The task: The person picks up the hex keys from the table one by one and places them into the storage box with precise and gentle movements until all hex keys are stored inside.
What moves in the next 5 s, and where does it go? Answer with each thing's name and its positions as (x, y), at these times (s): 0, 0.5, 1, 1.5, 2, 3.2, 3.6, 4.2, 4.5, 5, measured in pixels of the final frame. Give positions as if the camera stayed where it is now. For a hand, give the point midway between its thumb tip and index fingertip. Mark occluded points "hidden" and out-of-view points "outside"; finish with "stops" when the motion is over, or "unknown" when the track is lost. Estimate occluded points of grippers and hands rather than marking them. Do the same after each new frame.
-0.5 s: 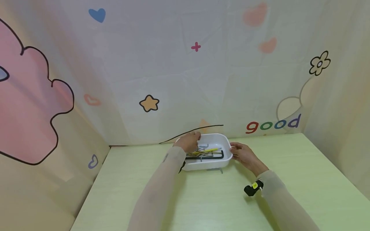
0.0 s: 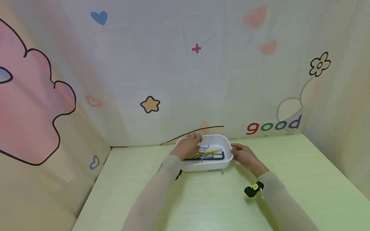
small silver hex key: (216, 170) (216, 170) (216, 170) (216, 170) hidden hidden (215, 184) (217, 185) stops
left hand: (201, 143) (205, 146) (212, 153) (218, 163) (220, 171) (216, 174) stops

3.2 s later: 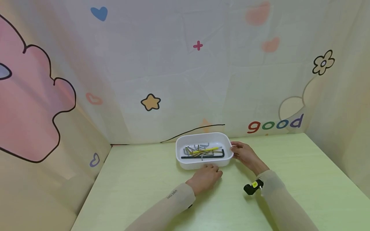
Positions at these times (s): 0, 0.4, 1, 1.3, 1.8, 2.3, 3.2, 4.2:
small silver hex key: hidden (216, 183) (217, 183) (218, 183) (219, 182) (218, 180) (210, 161) (201, 145)
left hand: (216, 173) (216, 173) (216, 174) (217, 175) (216, 174) (215, 172) (207, 155) (200, 143)

